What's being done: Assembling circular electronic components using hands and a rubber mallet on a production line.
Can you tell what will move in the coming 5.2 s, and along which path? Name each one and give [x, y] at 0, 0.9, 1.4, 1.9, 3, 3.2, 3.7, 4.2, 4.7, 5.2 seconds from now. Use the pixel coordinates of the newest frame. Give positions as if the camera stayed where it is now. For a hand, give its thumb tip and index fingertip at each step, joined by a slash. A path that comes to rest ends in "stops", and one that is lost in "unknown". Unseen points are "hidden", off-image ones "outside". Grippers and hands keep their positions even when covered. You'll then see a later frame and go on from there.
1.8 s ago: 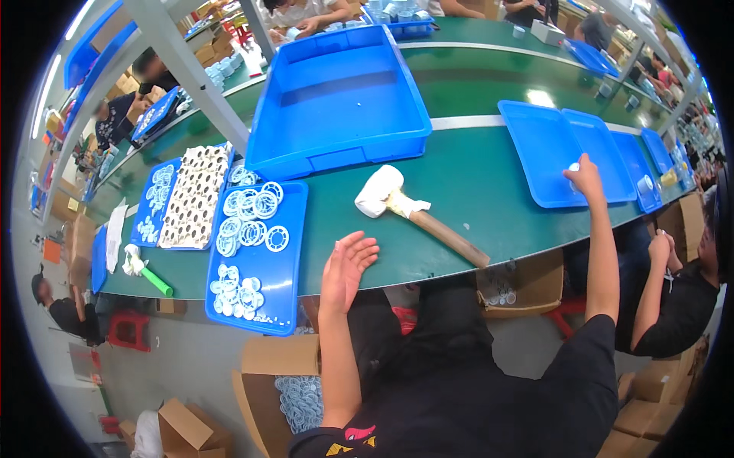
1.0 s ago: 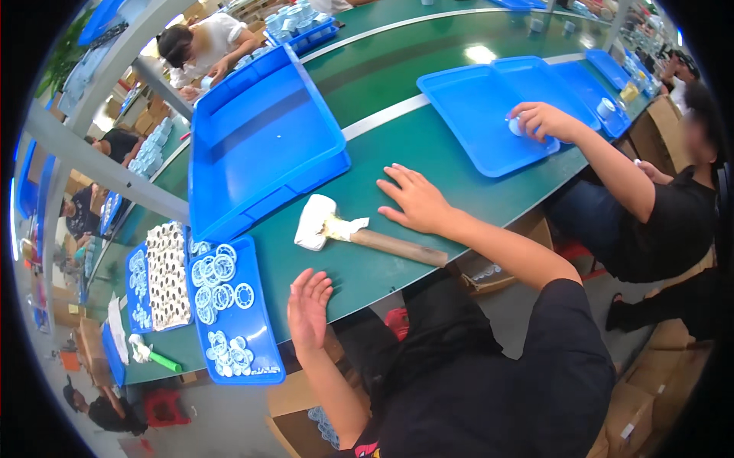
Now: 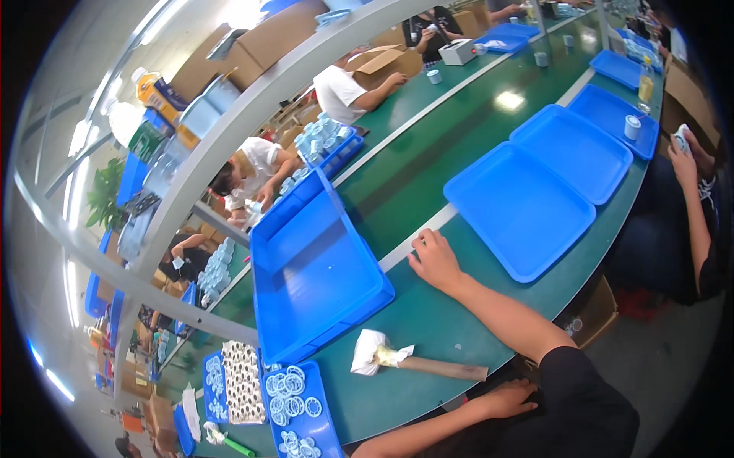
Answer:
left hand: [535, 405]/[534, 390] [546, 390]/[553, 369] [550, 387]/[554, 368] [542, 391]/[556, 366] [538, 398]/[547, 370] [537, 397]/[548, 369] [539, 395]/[553, 371] [544, 392]/[557, 371] [533, 396]/[539, 377] [531, 406]/[545, 384]
right hand: [411, 258]/[415, 247] [441, 231]/[444, 227] [425, 241]/[431, 228] [426, 239]/[432, 227] unknown

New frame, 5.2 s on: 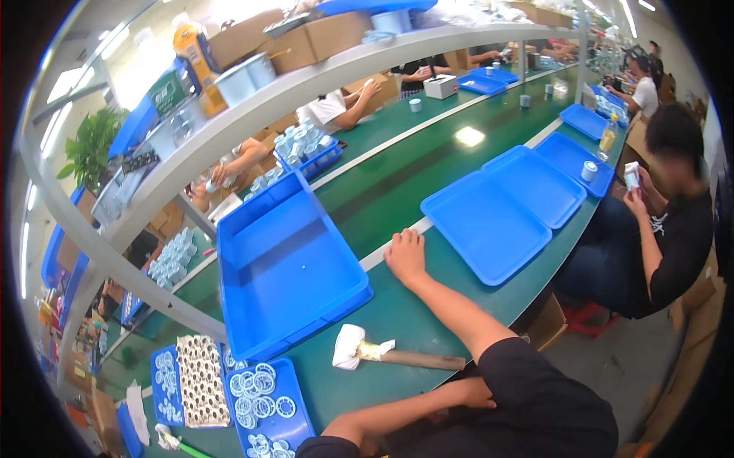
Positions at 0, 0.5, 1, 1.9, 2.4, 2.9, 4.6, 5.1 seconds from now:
light blue cylindrical component with wire: hidden hidden hidden hidden hidden hidden [288, 232] [283, 252]
left hand: [496, 404]/[506, 385] [474, 420]/[487, 403] unknown
right hand: [389, 248]/[399, 236] [384, 247]/[396, 234] [381, 277]/[392, 249] outside unknown

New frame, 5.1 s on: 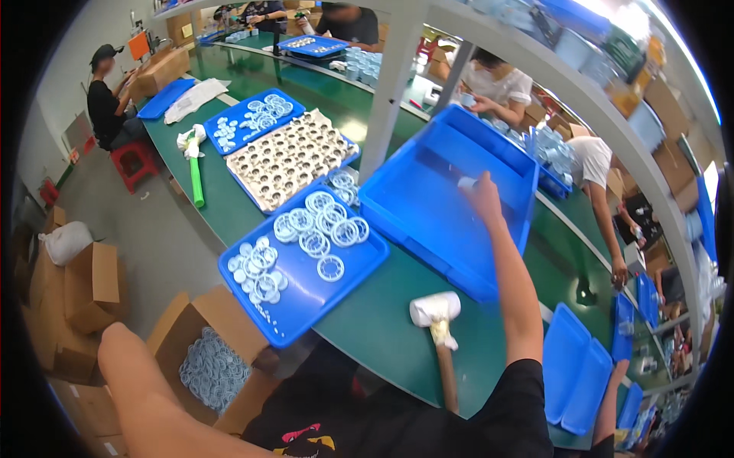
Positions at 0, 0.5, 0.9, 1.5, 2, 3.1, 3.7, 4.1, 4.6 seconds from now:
light blue cylindrical component with wire: [468, 185] [434, 297] [393, 324] [390, 331] [386, 335] [394, 328] [390, 327] [373, 324] [380, 329]
small white round cap: hidden hidden hidden hidden hidden hidden [283, 271] [365, 310] hidden
right hand: [460, 191]/[479, 180] [434, 320]/[453, 291] [394, 338]/[404, 317] [407, 331]/[408, 328] [414, 326]/[412, 320] [299, 296]/[292, 275] [288, 283]/[282, 272] [358, 319]/[370, 301] [361, 325]/[376, 308]

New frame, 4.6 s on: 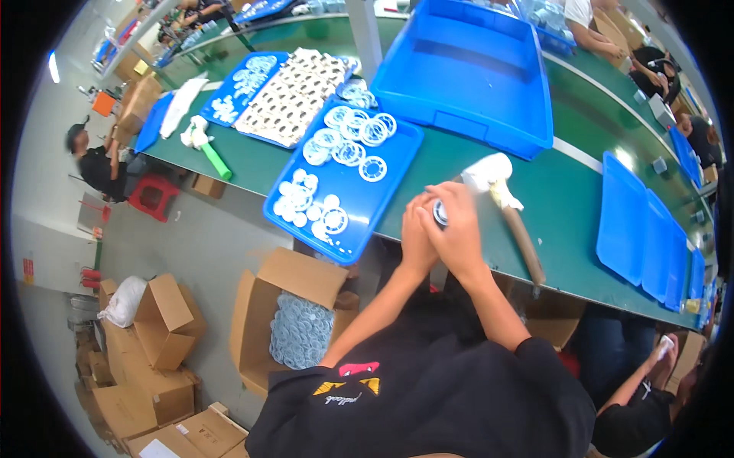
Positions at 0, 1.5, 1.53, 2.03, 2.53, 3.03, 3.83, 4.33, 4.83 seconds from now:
light blue cylindrical component with wire: [440, 213] [441, 213] [439, 213] [446, 218] [453, 221] stops
light blue slotted ring cover: hidden [543, 213] [543, 213] [525, 217] [454, 218] [452, 217] [451, 215] [451, 216] [457, 218]
small white round cap: hidden [442, 211] [440, 212] [448, 217] [452, 217] [453, 217] [452, 215] [452, 216] [457, 218]
left hand: [456, 224]/[436, 195] [451, 228]/[436, 197] [450, 229]/[436, 199] [460, 232]/[440, 209] [452, 226]/[441, 212] [452, 230]/[441, 210] [452, 228]/[441, 205] [459, 228]/[439, 201] [468, 233]/[449, 204]
right hand: [419, 212]/[428, 188] [546, 218]/[556, 208] [548, 222]/[561, 211] [514, 224]/[535, 206] [441, 233]/[461, 206] [441, 228]/[463, 209] [441, 228]/[462, 207] [441, 227]/[463, 206] [503, 210]/[518, 199]

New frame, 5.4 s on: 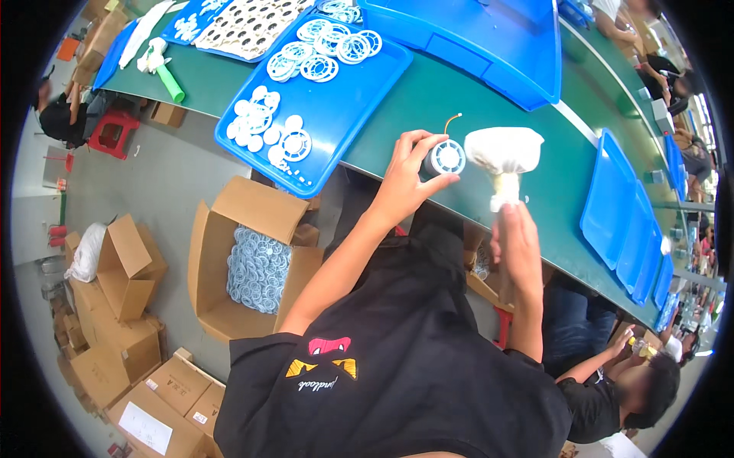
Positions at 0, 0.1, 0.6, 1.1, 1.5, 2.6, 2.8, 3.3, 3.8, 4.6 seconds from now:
light blue cylindrical component with wire: [445, 159] [447, 159] [443, 163] [446, 157] [445, 158] [444, 156] [446, 157] [447, 159] [513, 200] [562, 225]
mallet with white wrapped head: [506, 195] [523, 199] [520, 194] [512, 189] [523, 199] [489, 173] [496, 174] [514, 162] stops
left hand: [454, 180]/[442, 138] [454, 181]/[442, 138] [449, 175]/[430, 125] [451, 173]/[429, 121] [450, 172]/[427, 123] [447, 169]/[424, 120] [447, 168]/[424, 120] [449, 176]/[437, 135] [482, 172]/[485, 165] [537, 262]/[553, 226]
right hand: [507, 204]/[496, 214] [518, 205]/[503, 214] [515, 202]/[503, 212] [515, 198]/[500, 207] [514, 198]/[499, 205] [491, 180]/[476, 194] [504, 177]/[485, 189] [517, 175]/[525, 174] [504, 189]/[494, 161] [562, 221]/[544, 204]

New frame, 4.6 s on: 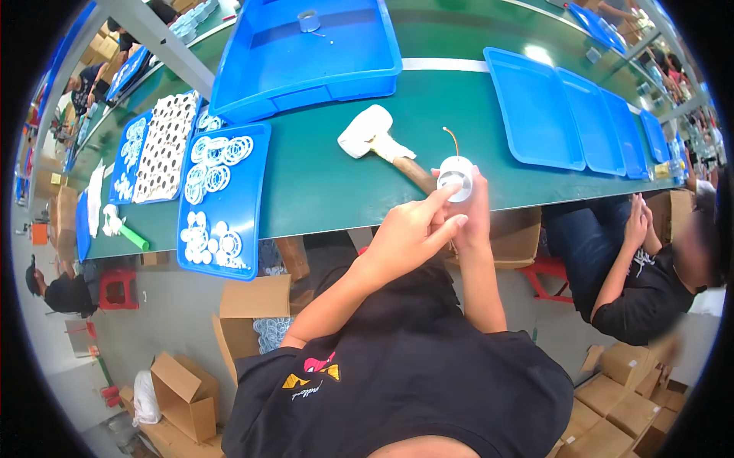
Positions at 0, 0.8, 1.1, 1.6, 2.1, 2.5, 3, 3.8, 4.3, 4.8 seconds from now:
light blue cylindrical component with wire: [455, 180] [465, 157] [453, 155] [454, 163] [495, 147] [555, 138] [664, 212] stops
light blue cylindrical component with wire: [309, 21] [309, 21] [309, 21] [309, 21] [309, 21] [309, 21] [309, 21] [325, 92] [343, 206] [313, 194]
left hand: [461, 226]/[458, 183] [472, 204]/[461, 158] [466, 202]/[453, 163] [479, 221]/[472, 182] [489, 268]/[504, 245] [321, 188]/[325, 185] [324, 186]/[319, 203] [314, 178]/[316, 188] [346, 221]/[333, 186] [329, 200]/[305, 179]
right hand: [479, 168]/[452, 166] [488, 148]/[462, 141] [475, 146]/[447, 144] [458, 152]/[432, 152] [488, 142]/[468, 136] [545, 139]/[564, 131] [313, 89]/[312, 68] [315, 117]/[319, 72] [335, 217]/[342, 176] [309, 211]/[313, 181]

